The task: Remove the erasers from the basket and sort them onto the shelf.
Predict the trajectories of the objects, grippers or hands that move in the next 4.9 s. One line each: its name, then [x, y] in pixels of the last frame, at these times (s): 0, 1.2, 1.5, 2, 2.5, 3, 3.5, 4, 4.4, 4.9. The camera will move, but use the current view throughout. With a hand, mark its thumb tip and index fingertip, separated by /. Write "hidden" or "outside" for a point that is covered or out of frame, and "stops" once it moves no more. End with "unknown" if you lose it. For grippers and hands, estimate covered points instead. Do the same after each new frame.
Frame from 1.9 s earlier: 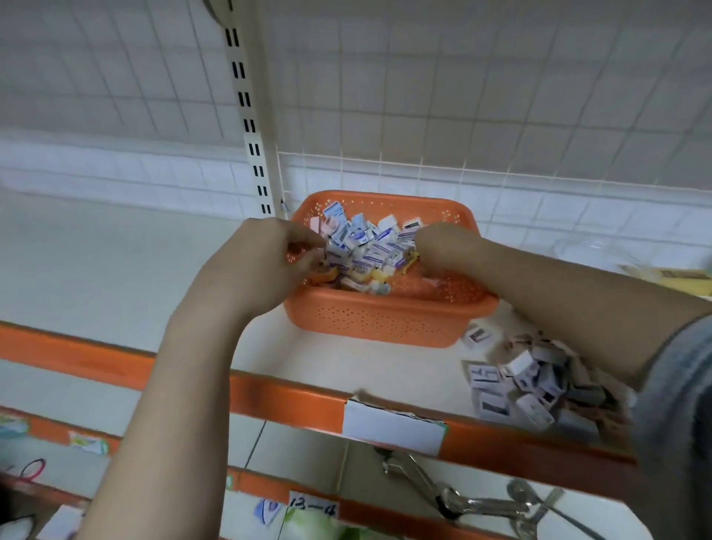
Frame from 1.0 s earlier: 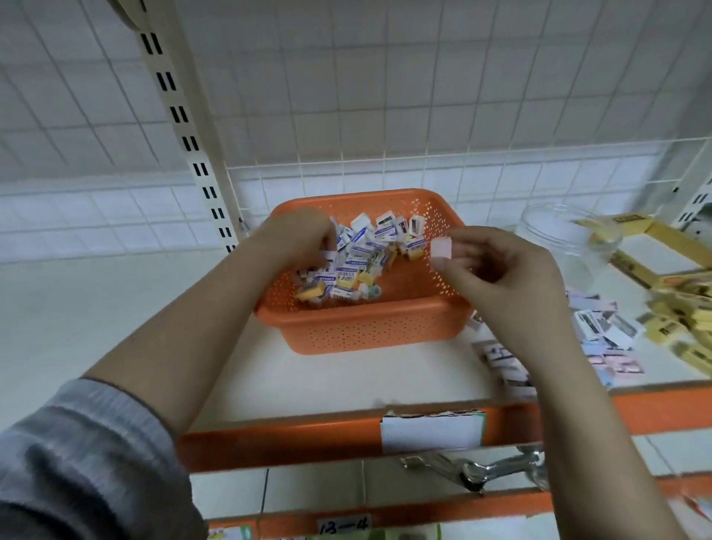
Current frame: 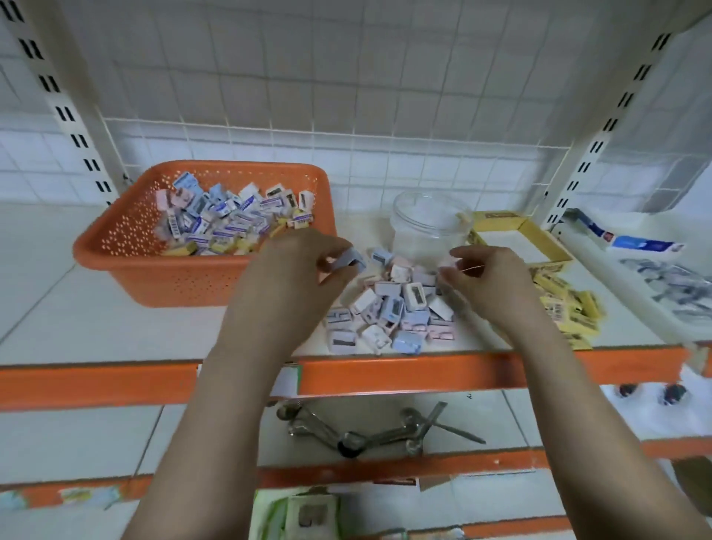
white eraser with blue-striped sleeve: hidden hidden hidden hidden hidden [288, 183] [300, 208] [401, 256] [707, 382] outside
white eraser with blue-striped sleeve: hidden hidden hidden hidden hidden hidden hidden [273, 179] [531, 306] [699, 329]
left hand: [354, 260]/[352, 247] [262, 210]/[264, 201] [147, 207]/[152, 201] [119, 211]/[130, 205] [126, 205]/[135, 202] [213, 211]/[225, 196] [212, 226]/[214, 218] [291, 188]/[276, 172] [536, 310]/[540, 301] [698, 319]/[707, 312]
right hand: [444, 264]/[449, 249] [400, 223]/[394, 214] [253, 203]/[253, 189] [249, 208]/[246, 207] [239, 205]/[242, 201] [293, 193]/[290, 188] [302, 220]/[299, 210] [393, 253]/[394, 243] [680, 368]/[692, 359] outside

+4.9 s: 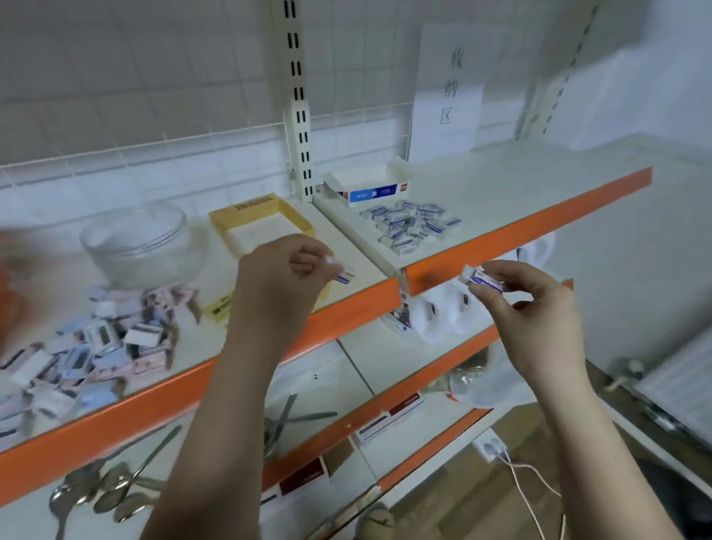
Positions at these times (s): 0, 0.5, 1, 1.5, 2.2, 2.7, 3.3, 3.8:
white eraser with blue-striped sleeve: [483, 279] [461, 228] [465, 233] stops
white eraser with blue-striped sleeve: [339, 273] [367, 197] [396, 189] hidden hidden hidden hidden hidden
left hand: [340, 263]/[335, 257] [362, 191]/[357, 186] [391, 184]/[387, 184] [393, 195]/[395, 194] outside outside outside outside
right hand: [473, 277]/[478, 265] [469, 228]/[459, 223] [477, 214]/[464, 208] [472, 222]/[466, 222] [203, 329]/[187, 299] outside outside outside

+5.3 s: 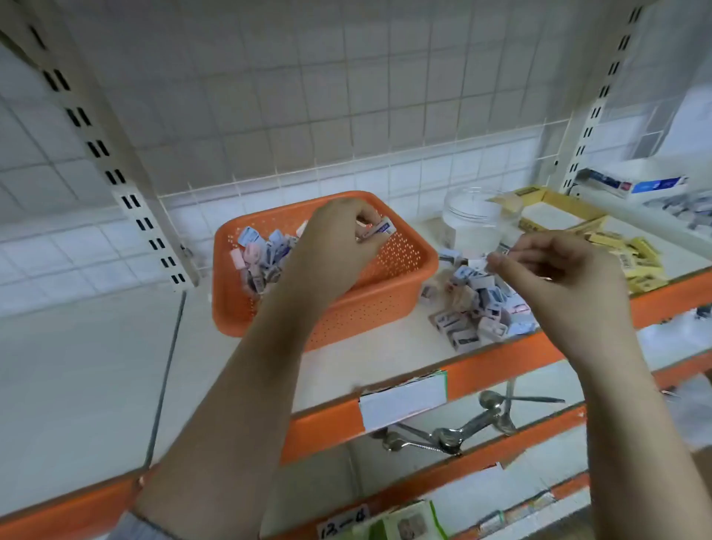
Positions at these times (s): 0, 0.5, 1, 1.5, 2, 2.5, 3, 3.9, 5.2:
white eraser with blue-striped sleeve: [503, 251] outside outside outside hidden hidden hidden hidden hidden
white eraser with blue-striped sleeve: [379, 229] [640, 272] outside outside outside hidden hidden hidden hidden
white eraser with blue-striped sleeve: hidden hidden hidden hidden hidden hidden hidden [330, 234] [420, 219]
left hand: [387, 231]/[382, 220] [652, 272]/[644, 260] outside outside outside outside [511, 279]/[496, 265] [273, 281]/[270, 271] [351, 249]/[340, 224]
right hand: [490, 253]/[507, 254] outside outside outside outside outside [638, 260]/[618, 228] [334, 238]/[319, 232] [413, 225]/[423, 220]

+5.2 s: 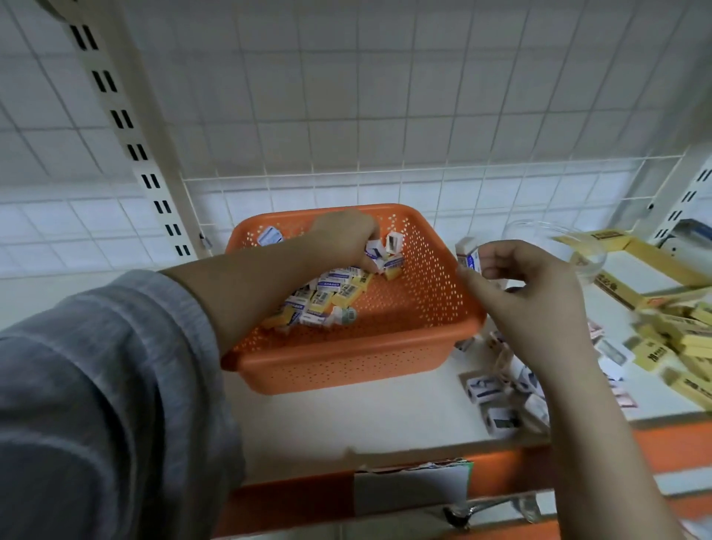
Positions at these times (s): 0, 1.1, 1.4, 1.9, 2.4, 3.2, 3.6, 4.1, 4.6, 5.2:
white eraser with blue-striped sleeve: [469, 256] [620, 299] outside outside outside outside hidden hidden hidden hidden
light blue pencil sharpener: hidden [474, 275] [579, 330] [544, 330] hidden hidden hidden hidden hidden hidden
left hand: [380, 269]/[373, 238] [473, 284]/[472, 258] [587, 338]/[566, 293] [568, 331]/[548, 301] [667, 336]/[660, 315] outside outside [429, 252]/[426, 240] [295, 276]/[296, 259] [310, 259]/[319, 243]
right hand: [459, 262]/[474, 260] [602, 300]/[618, 295] [710, 332]/outside outside outside outside outside [582, 241]/[573, 226] [371, 262]/[368, 244] [391, 234]/[393, 230]

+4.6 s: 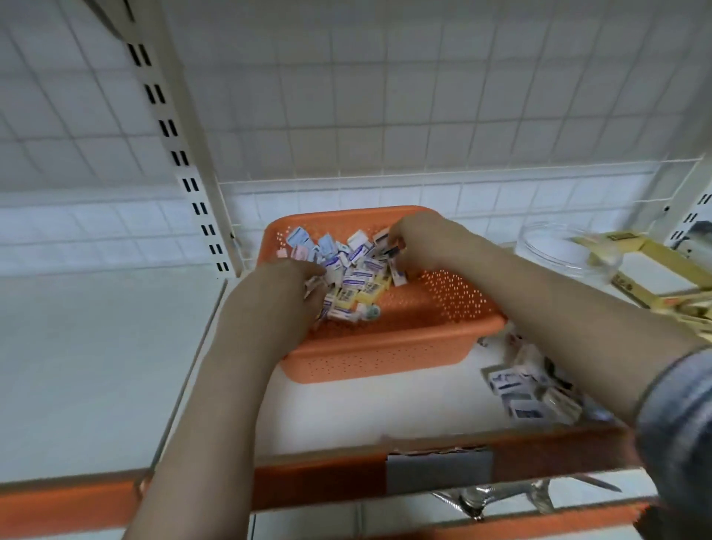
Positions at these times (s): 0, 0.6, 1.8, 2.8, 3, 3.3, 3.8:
white eraser with blue-striped sleeve: hidden [414, 239] [562, 260] outside outside outside hidden
white eraser with blue-striped sleeve: hidden [329, 262] [404, 233] outside outside outside hidden
left hand: [328, 274]/[327, 258] [340, 258]/[347, 243] [415, 228]/[421, 207] outside outside outside outside
right hand: [393, 261]/[390, 243] [413, 235]/[415, 231] [543, 262]/[561, 249] outside outside outside outside

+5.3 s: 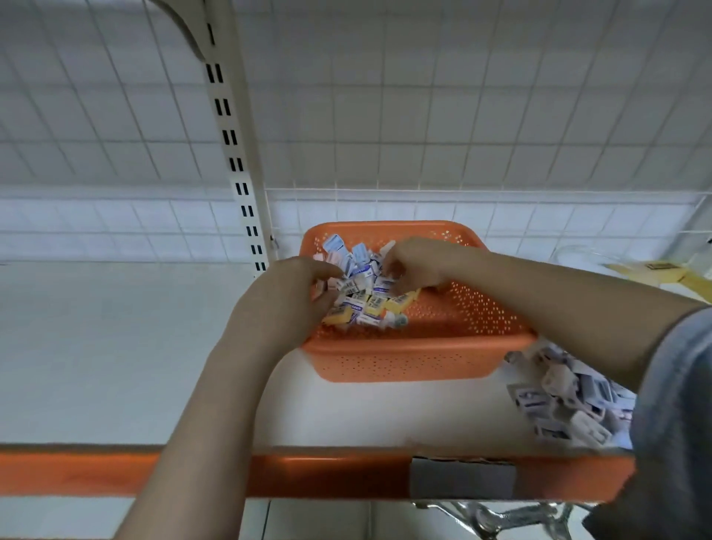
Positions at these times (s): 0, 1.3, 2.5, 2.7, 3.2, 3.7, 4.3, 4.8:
white eraser with blue-striped sleeve: hidden [544, 287] outside outside outside outside hidden hidden
yellow 2B eraser: hidden hidden [608, 290] outside outside hidden hidden hidden
left hand: [335, 283]/[345, 262] [404, 267]/[397, 271] [615, 302]/[632, 279] outside outside outside outside [702, 316]/[678, 280]
right hand: [388, 293]/[384, 274] [537, 285]/[540, 275] outside outside outside outside outside outside

